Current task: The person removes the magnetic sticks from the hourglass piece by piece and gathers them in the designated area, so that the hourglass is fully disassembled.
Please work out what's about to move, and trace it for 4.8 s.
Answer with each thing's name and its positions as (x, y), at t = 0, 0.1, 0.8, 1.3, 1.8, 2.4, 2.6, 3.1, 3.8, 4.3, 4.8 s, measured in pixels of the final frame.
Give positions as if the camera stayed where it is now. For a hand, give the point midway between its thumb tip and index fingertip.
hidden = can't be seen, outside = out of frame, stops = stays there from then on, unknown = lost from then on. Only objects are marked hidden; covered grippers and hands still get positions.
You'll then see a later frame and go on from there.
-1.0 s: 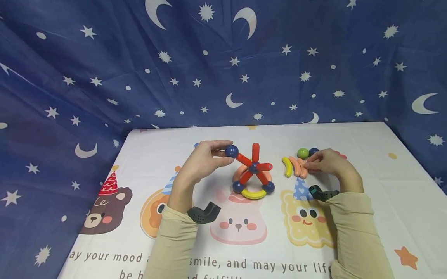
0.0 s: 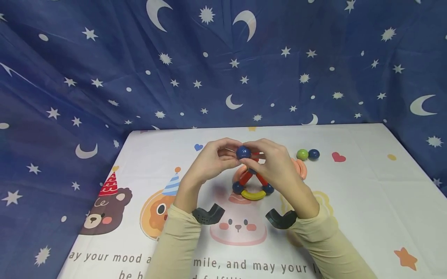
blue magnetic ball: (243, 153) (243, 153) (243, 154) (244, 154) (248, 151) (287, 136) (318, 137) (328, 156) (325, 154) stops
left hand: (241, 155) (242, 155) (254, 167) (253, 167) (255, 167) (254, 169) stops
right hand: (242, 155) (242, 155) (242, 155) (244, 155) (247, 153) (286, 137) (317, 137) (328, 154) stops

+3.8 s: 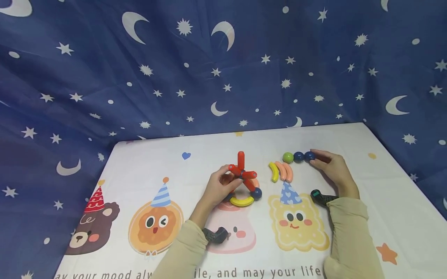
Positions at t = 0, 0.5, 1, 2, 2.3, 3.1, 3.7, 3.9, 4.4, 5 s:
red magnetic stick: (250, 174) (250, 174) (250, 174) (249, 177) (248, 176) (272, 163) (300, 169) (300, 172) stops
right hand: (310, 155) (310, 154) (312, 153) (248, 179) (246, 180) (271, 162) (298, 164) (298, 166) (296, 168) (296, 164)

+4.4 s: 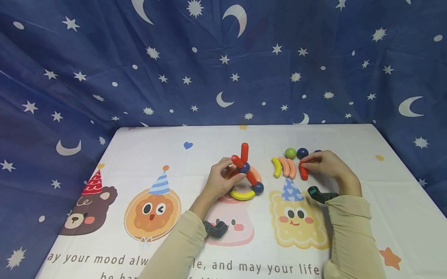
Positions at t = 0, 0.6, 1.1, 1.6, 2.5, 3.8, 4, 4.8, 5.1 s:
red magnetic stick: (244, 152) (244, 152) (244, 152) (245, 151) (276, 144) (310, 170) stops
right hand: (300, 165) (301, 161) (251, 147) (243, 152) (276, 145) (310, 171) (310, 171) (308, 171) (308, 162)

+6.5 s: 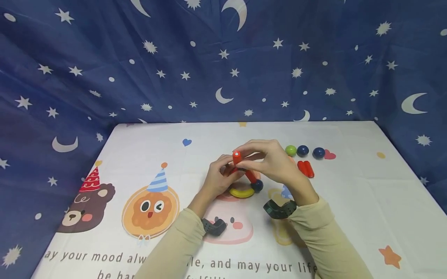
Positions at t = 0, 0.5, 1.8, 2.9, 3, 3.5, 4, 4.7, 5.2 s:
red magnetic stick: (237, 158) (313, 145) (315, 168) stops
blue magnetic ball: (243, 164) (243, 164) (243, 164) (242, 164) (242, 164) (242, 162) (242, 161) (257, 148) (298, 136)
right hand: (237, 159) (311, 145) (302, 152) (239, 166) (239, 166) (239, 163) (240, 160) (258, 147) (299, 135)

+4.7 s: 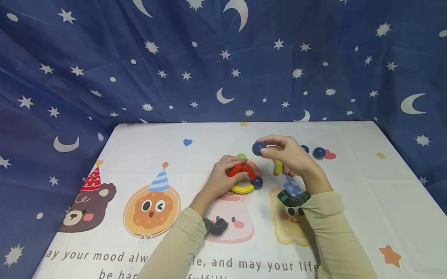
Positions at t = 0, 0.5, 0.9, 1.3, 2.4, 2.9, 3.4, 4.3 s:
blue magnetic ball: (258, 148) (298, 136) (337, 141) (334, 152) (327, 154) stops
left hand: (247, 167) (247, 167) (247, 167) (247, 167) (246, 167) (246, 168) (244, 165) (235, 174)
right hand: (259, 147) (300, 135) (338, 140) (334, 152) (327, 154) (326, 153) (319, 135) (240, 167)

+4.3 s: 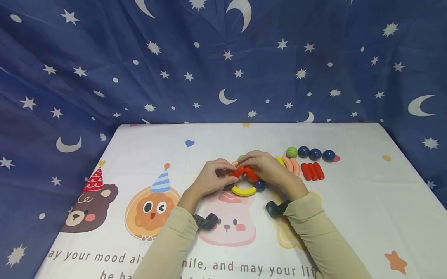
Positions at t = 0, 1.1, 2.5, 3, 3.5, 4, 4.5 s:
red magnetic stick: hidden (248, 154) (252, 148) (268, 142) (328, 162) (326, 171) (325, 171)
right hand: (242, 169) (244, 157) (249, 150) (265, 145) (325, 161) (325, 171) (325, 172)

